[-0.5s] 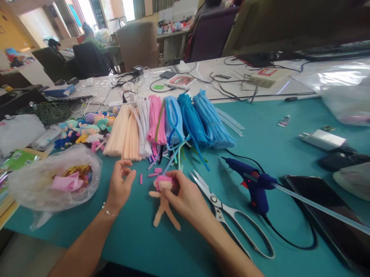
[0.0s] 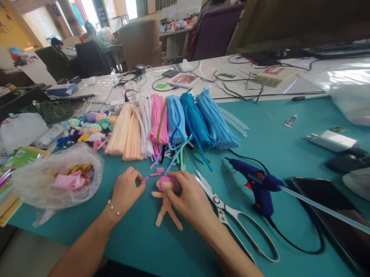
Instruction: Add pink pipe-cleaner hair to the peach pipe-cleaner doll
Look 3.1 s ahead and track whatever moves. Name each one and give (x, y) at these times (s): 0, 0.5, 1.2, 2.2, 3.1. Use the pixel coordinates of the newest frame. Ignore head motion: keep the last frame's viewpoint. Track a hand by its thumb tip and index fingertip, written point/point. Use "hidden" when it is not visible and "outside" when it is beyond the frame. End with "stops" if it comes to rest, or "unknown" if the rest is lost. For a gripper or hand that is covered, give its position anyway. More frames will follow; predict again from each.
short pink pipe-cleaner piece: (145, 179) (157, 190) (157, 192) stops
left hand: (140, 179)/(140, 182) (153, 188)/(152, 194) (155, 195)/(155, 194) (154, 192)/(152, 194) (153, 192)/(151, 197)
right hand: (168, 182)/(164, 176) (163, 187)/(159, 186) (162, 187)/(162, 194) (160, 192)/(160, 199) (158, 192)/(158, 197)

